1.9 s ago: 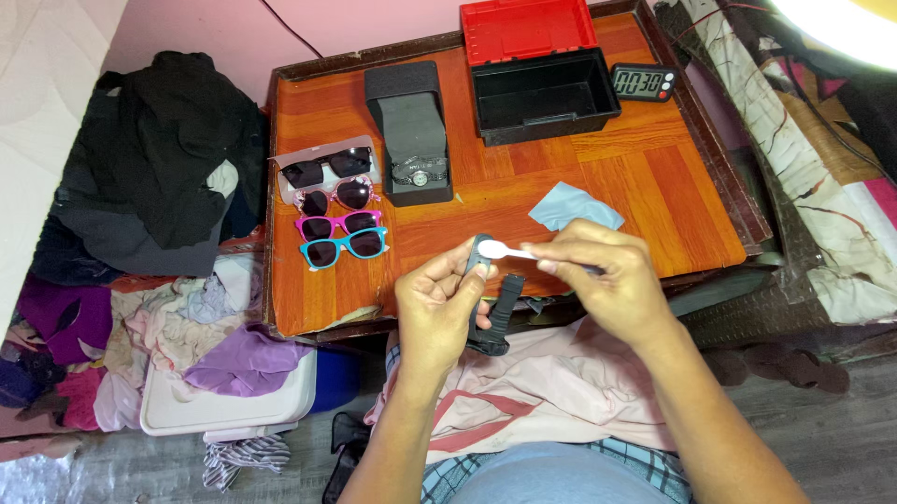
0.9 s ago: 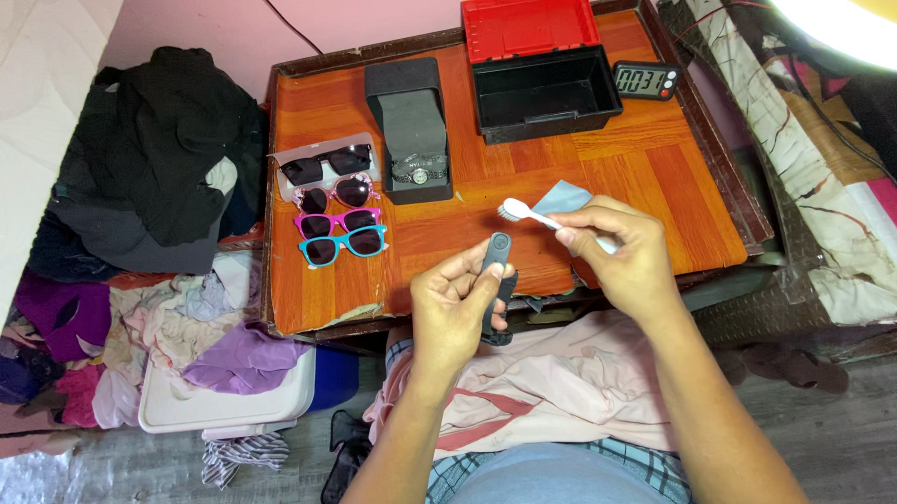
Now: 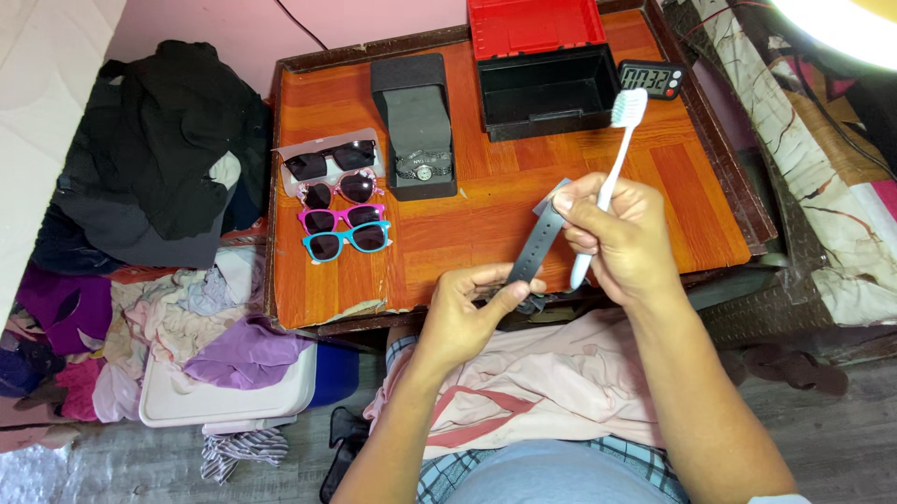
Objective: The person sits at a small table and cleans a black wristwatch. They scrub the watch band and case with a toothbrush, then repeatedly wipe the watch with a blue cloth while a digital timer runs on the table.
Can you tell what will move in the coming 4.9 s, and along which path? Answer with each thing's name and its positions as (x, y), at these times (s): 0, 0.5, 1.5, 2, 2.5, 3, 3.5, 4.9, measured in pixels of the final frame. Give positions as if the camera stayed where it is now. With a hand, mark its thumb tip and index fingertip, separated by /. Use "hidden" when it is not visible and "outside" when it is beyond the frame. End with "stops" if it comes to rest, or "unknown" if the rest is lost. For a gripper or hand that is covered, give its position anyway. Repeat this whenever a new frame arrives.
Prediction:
black wristwatch: (510, 291) (516, 337) (519, 336) (518, 328) (516, 326) (510, 323) (513, 323) (515, 280)
white toothbrush: (607, 189) (565, 281) (572, 273) (578, 273) (563, 275) (586, 267) (572, 269) (531, 263)
left hand: (527, 289)/(535, 273) (519, 289)/(520, 253) (516, 294)/(517, 248) (508, 297)/(499, 223) (508, 296)/(499, 221) (499, 294)/(489, 220) (499, 293)/(489, 220) (525, 273)/(521, 249)
right hand: (561, 201)/(557, 201) (560, 285)/(547, 263) (569, 271)/(557, 257) (569, 283)/(554, 266) (560, 279)/(539, 267) (568, 275)/(546, 260) (562, 278)/(543, 263) (522, 290)/(530, 272)

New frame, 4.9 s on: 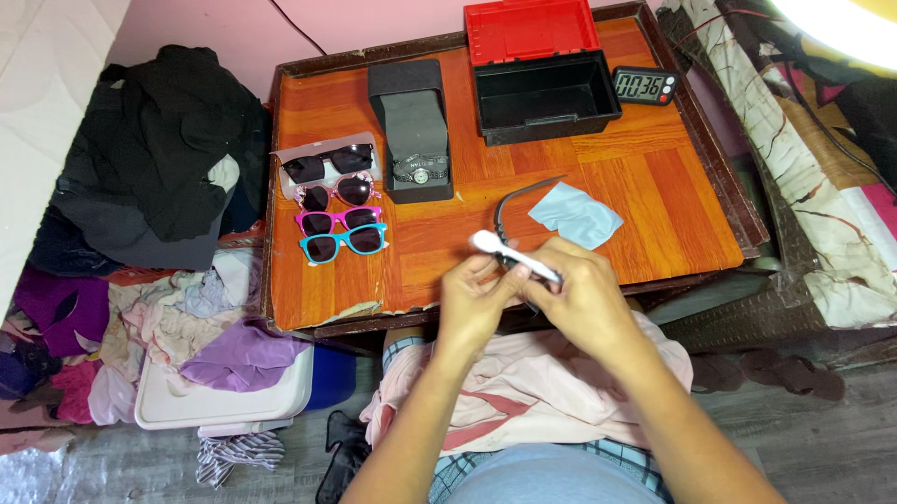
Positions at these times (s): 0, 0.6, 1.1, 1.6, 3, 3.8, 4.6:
black wristwatch: (510, 277) (509, 272) (501, 273) (497, 271) (494, 264) stops
white toothbrush: (526, 260) (556, 272) (553, 256) (554, 248) (556, 292) (553, 292) (567, 266)
left hand: (520, 270)/(517, 247) (482, 259)/(510, 233) (476, 262)/(506, 241) (469, 261)/(501, 241) (475, 271)/(487, 234) (468, 261)/(480, 225) (467, 262)/(482, 227)
right hand: (516, 287)/(525, 269) (559, 277)/(552, 253) (551, 259)/(540, 240) (546, 256)/(537, 239) (572, 298)/(563, 289) (567, 297)/(567, 291) (559, 274)/(552, 264)

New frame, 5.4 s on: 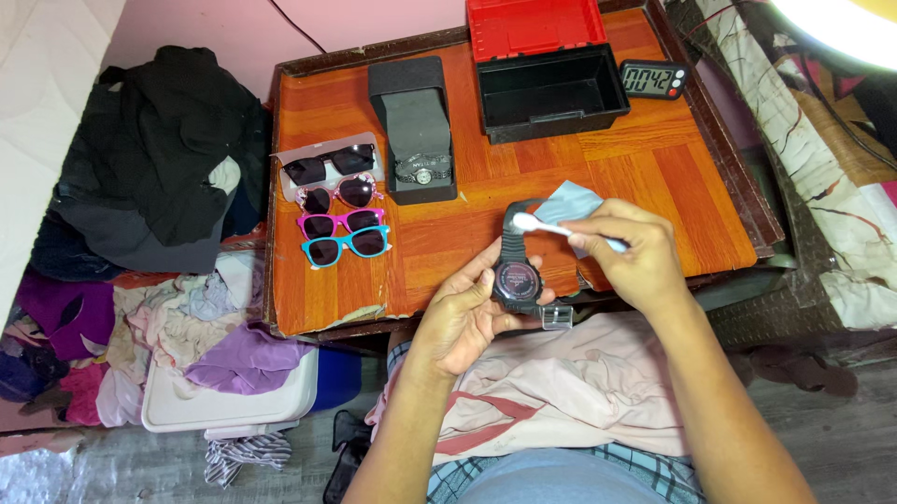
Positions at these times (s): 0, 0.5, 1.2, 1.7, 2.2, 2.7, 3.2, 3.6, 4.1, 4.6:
black wristwatch: (517, 283) (509, 283) (536, 323) (490, 313) (496, 320) (518, 310) (546, 302) (552, 287) (489, 278) (519, 302)
white toothbrush: (570, 232) (550, 257) (526, 229) (524, 273) (560, 235) (566, 259) (647, 220) (724, 205) (711, 212) (711, 212)
light blue cloth: (570, 203) (570, 203) (570, 203) (570, 203) (570, 203) (570, 203) (570, 203) (570, 203) (573, 199) (622, 189)
left hand: (487, 269)/(510, 237) (480, 267)/(507, 237) (510, 264)/(540, 276) (482, 267)/(507, 254) (497, 269)/(523, 257) (520, 256)/(541, 252) (553, 250)/(563, 262) (551, 238)/(579, 251) (470, 223)/(493, 232) (519, 240)/(518, 241)
right hand: (567, 242)/(562, 229) (554, 256)/(550, 243) (531, 236)/(534, 247) (535, 264)/(532, 255) (556, 248)/(557, 237) (568, 257)/(567, 246) (641, 230)/(644, 215) (702, 200)/(703, 182) (567, 231)/(578, 212) (608, 212)/(607, 209)

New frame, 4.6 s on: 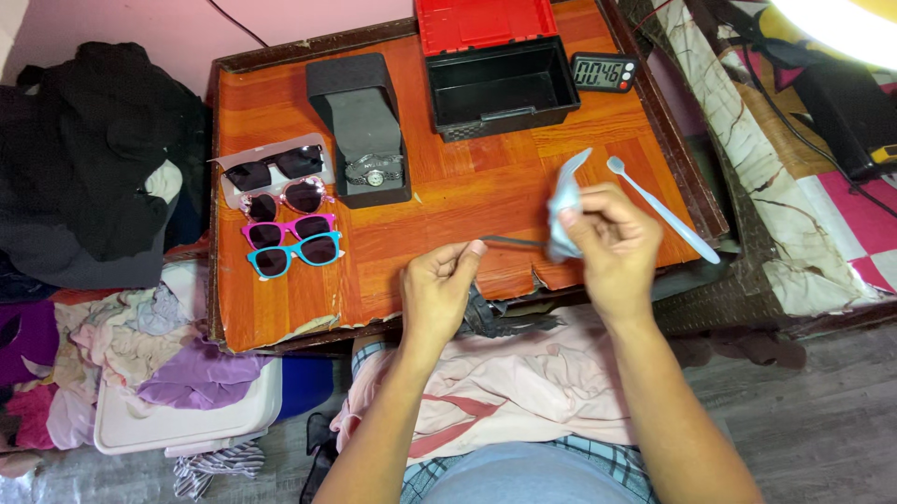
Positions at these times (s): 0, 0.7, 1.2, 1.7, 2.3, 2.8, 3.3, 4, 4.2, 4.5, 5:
black wristwatch: (479, 311) (475, 315) (475, 322) (472, 323) (492, 320) (497, 314) (471, 249) (456, 239) (454, 235) (446, 224) (450, 226)
light blue cloth: (565, 207) (539, 314) (515, 324) (513, 320) (538, 296) (533, 304) (528, 244) (460, 300) (457, 296) (455, 296) (462, 281)
left hand: (476, 248)/(476, 248) (509, 331)/(497, 314) (508, 341)/(492, 323) (508, 337)/(502, 320) (479, 358)/(495, 313) (481, 349)/(490, 308) (477, 283)/(470, 252) (465, 270)/(453, 262) (463, 268)/(449, 254) (459, 257)/(446, 246) (464, 257)/(451, 244)
right hand: (562, 219)/(561, 216) (515, 290)/(510, 291) (507, 310)/(504, 307) (509, 312)/(507, 305) (535, 272)/(529, 274) (545, 278)/(537, 273) (564, 218)/(556, 212) (472, 278)/(461, 271) (462, 296)/(451, 288) (491, 263)/(462, 282) (470, 281)/(466, 266)

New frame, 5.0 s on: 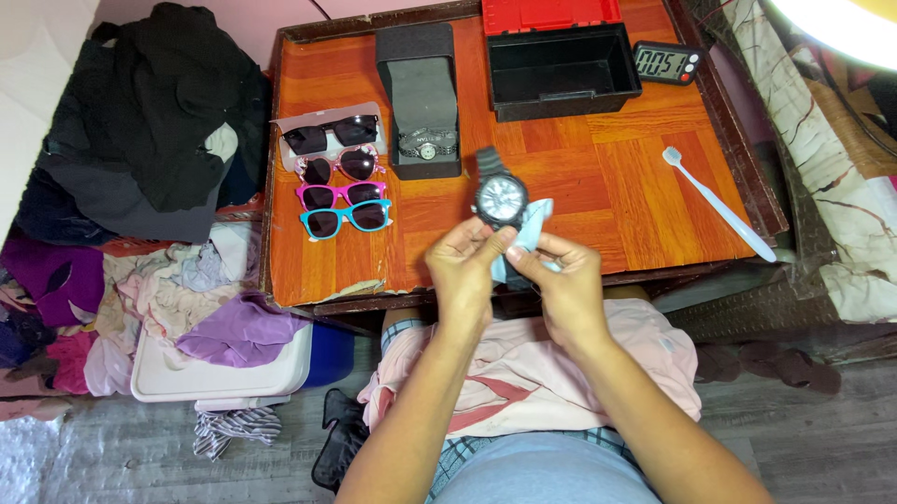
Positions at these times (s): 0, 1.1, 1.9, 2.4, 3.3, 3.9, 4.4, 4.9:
light blue cloth: (526, 238) (515, 254) (524, 246) (562, 230) (538, 259) (545, 254) (530, 248) (523, 261)
right hand: (516, 254)/(512, 240) (529, 238)/(523, 233) (538, 231)/(525, 231) (568, 218)/(569, 210) (537, 234)/(517, 237) (542, 228)/(523, 238) (517, 254)/(516, 231) (512, 267)/(508, 253)

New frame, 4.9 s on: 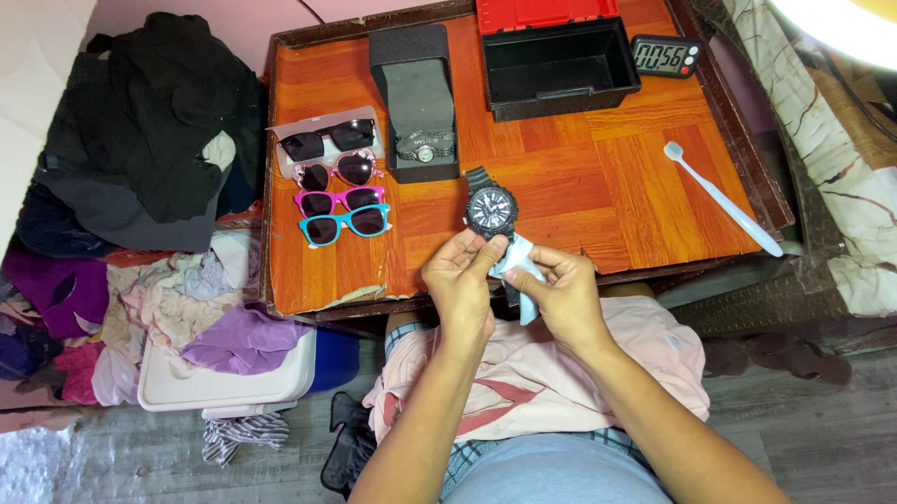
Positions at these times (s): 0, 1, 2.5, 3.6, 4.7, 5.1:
black wristwatch: (491, 211) (506, 213) (506, 213) (507, 212) (515, 216) (516, 221)
light blue cloth: (519, 267) (542, 274) (522, 274) (524, 286) (554, 236) (538, 230)
left hand: (502, 241)/(492, 227) (512, 245)/(499, 231) (515, 244)/(508, 229) (515, 243)/(501, 233) (519, 248)/(507, 230) (521, 257)/(508, 233)
right hand: (508, 274)/(504, 260) (526, 261)/(515, 265) (520, 260)/(522, 234) (525, 267)/(513, 259) (562, 223)/(547, 215) (539, 247)/(542, 221)

